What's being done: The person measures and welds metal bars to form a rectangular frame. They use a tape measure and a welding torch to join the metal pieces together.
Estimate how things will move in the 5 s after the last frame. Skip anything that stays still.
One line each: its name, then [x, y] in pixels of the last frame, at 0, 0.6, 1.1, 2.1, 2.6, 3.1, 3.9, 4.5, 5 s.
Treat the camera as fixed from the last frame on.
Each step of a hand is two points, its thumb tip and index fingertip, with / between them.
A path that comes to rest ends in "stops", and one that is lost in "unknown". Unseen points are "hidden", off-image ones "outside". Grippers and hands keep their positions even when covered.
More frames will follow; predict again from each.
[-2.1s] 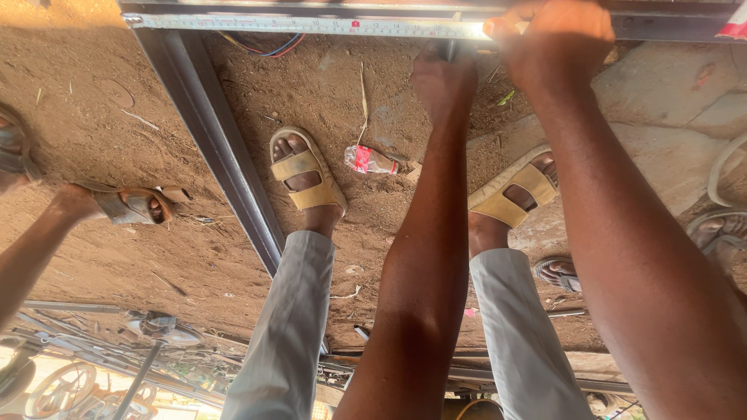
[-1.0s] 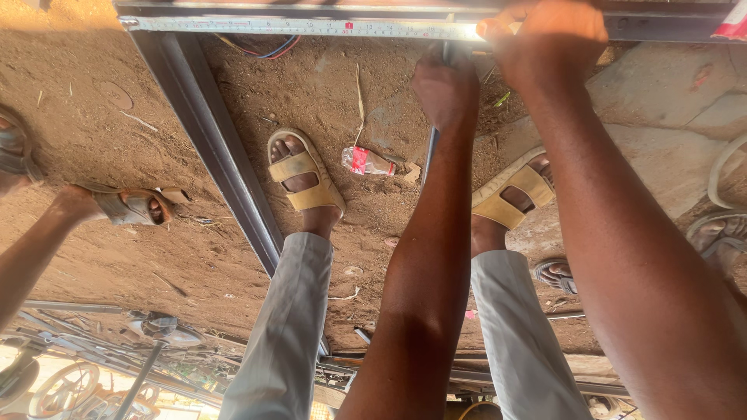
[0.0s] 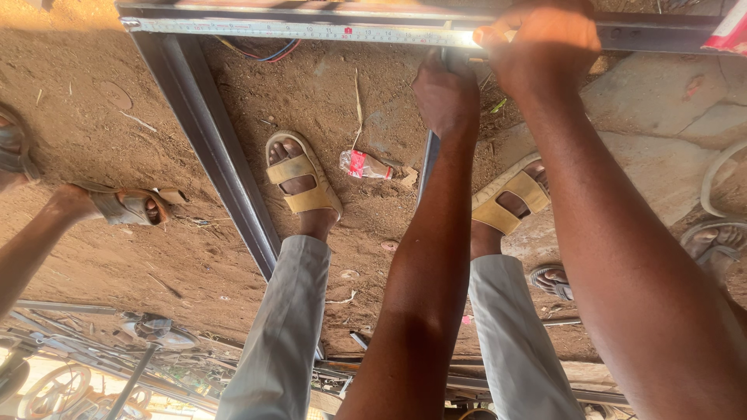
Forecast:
tape measure: [488, 37] [488, 37] [489, 37] [492, 50] [495, 123] [497, 170] [493, 186] stops
left hand: [443, 31]/[450, 41] [449, 42]/[453, 47] [452, 35]/[447, 37] [412, 131]/[390, 108] [372, 262]/[355, 223] [384, 291]/[374, 248] [388, 298]/[386, 274] [298, 336]/[295, 316] [307, 405]/[308, 384]
right hand: [483, 29]/[504, 36] [483, 26]/[502, 29] [481, 20]/[500, 26] [473, 52]/[489, 42] [441, 164]/[458, 160] [482, 161]/[518, 135] [453, 220]/[464, 199] [347, 339]/[351, 311] [394, 384]/[402, 348]

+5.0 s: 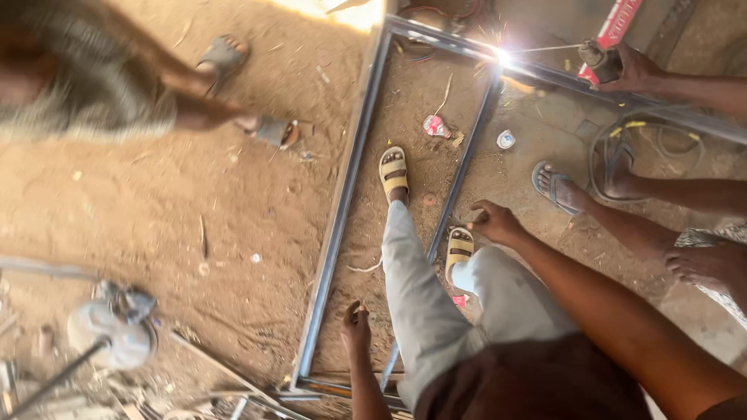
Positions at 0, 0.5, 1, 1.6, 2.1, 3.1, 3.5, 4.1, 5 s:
left hand: [362, 299]/[357, 293] [460, 395]/[448, 385] [447, 413]/[442, 407] outside outside/[499, 416] outside outside outside outside
right hand: [460, 225]/[464, 205] [547, 278]/[551, 250] [515, 280]/[504, 252] [464, 350]/[449, 333] [486, 342]/[470, 325] [545, 360]/[537, 345] [540, 396]/[536, 378] [574, 417]/[573, 399] outside

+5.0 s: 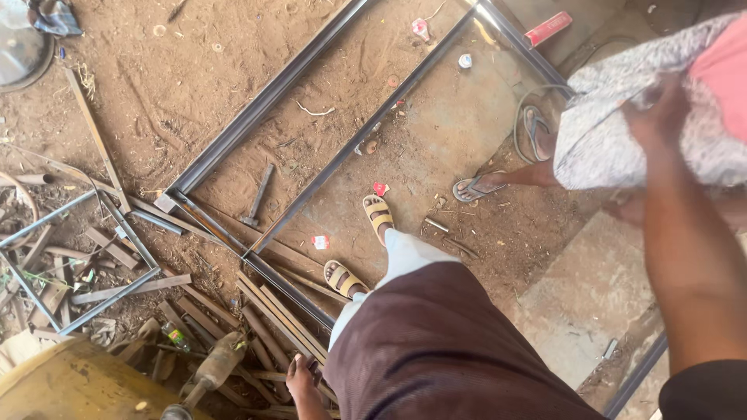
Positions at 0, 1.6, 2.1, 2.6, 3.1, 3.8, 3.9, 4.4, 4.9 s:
welding electrode holder with rod: hidden hidden [363, 172] [380, 210] [363, 240] [334, 277] [333, 289] [332, 332] [328, 339]
left hand: [299, 346]/[299, 346] [313, 298]/[302, 295] [293, 257]/[294, 247] [204, 272]/[208, 276] [211, 289]/[203, 292] [222, 418]/[210, 408] [224, 419]/[211, 407] [240, 397]/[228, 386] [231, 417]/[223, 408]
right hand: [616, 101]/[653, 70] [505, 89]/[495, 40] [385, 197]/[350, 170] [403, 210]/[341, 221] [397, 231]/[352, 249] [368, 287]/[340, 260] [364, 294]/[337, 274] [363, 334]/[346, 312] [356, 344]/[337, 319]

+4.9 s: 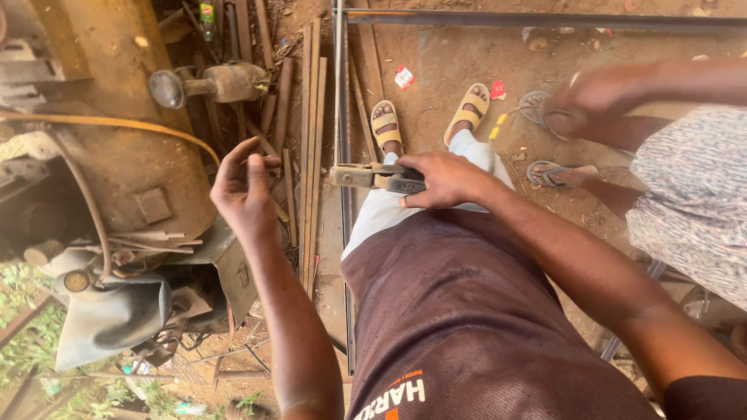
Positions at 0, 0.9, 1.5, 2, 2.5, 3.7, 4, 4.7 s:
welding electrode holder with rod: [381, 177] [392, 178] [422, 113] [451, 94] [478, 74] [552, 138] [551, 144] [552, 147]
left hand: [258, 156]/[255, 140] [311, 121]/[316, 124] [304, 128]/[304, 126] [355, 107]/[351, 110] [414, 121]/[412, 124] [342, 182]/[336, 176] [349, 204]/[345, 195] [354, 201]/[350, 189]
right hand: [405, 206]/[399, 169] [420, 201]/[417, 171] [437, 145]/[428, 138] [454, 127]/[452, 119] [471, 103]/[475, 88] [519, 160]/[554, 135] [517, 166]/[554, 144] [520, 170]/[570, 142]

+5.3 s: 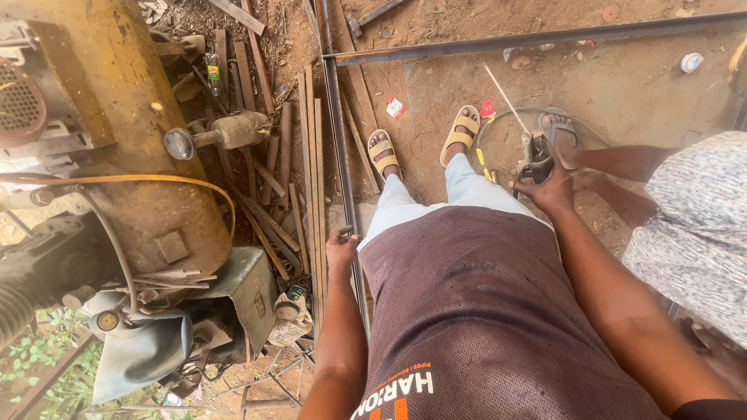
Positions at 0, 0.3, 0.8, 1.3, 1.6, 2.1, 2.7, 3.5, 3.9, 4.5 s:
welding electrode holder with rod: [535, 160] [532, 152] [526, 144] [517, 100] [548, 57] [537, 55] [523, 105] [512, 118] [510, 118] [517, 131]
left hand: [359, 234]/[354, 222] [359, 237]/[354, 223] [354, 225]/[354, 221] [351, 228]/[353, 226] [351, 235]/[352, 233] [368, 244]/[361, 236] [365, 242]/[359, 234] [370, 238]/[366, 234] [369, 245]/[369, 241] [382, 241]/[379, 237]
right hand: [510, 186]/[547, 153] [508, 180]/[540, 148] [506, 177]/[536, 149] [490, 137]/[508, 109] [522, 88]/[563, 59] [518, 99]/[544, 67] [495, 133]/[515, 110] [493, 150]/[511, 126] [495, 150]/[512, 124] [502, 163]/[526, 135]

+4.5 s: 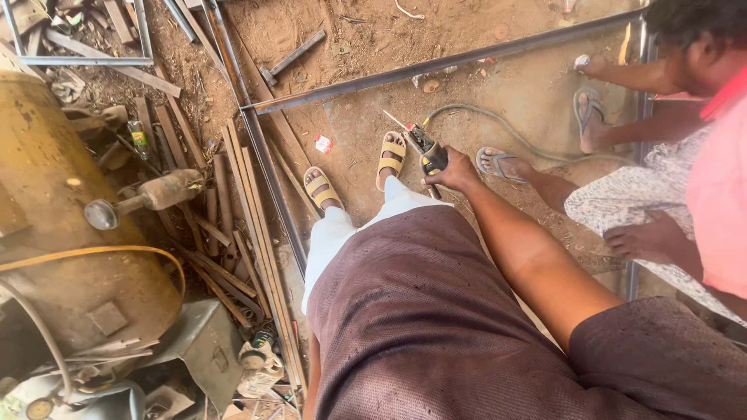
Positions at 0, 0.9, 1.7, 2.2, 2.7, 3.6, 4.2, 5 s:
welding electrode holder with rod: [428, 152] [423, 181] [426, 224] [413, 259] [420, 283] [409, 260] [398, 257] [465, 288]
left hand: [320, 276]/[320, 272] [279, 262]/[282, 257] [267, 276]/[271, 271] [291, 348]/[292, 340] [259, 323]/[258, 316] [267, 329]/[270, 322] [274, 346]/[278, 340] [388, 394]/[388, 388]
right hand: [419, 183]/[439, 153] [409, 207]/[435, 182] [409, 251]/[430, 221] [401, 287]/[420, 258] [404, 308]/[425, 283] [399, 291]/[417, 261] [395, 289]/[403, 256] [472, 308]/[469, 289]

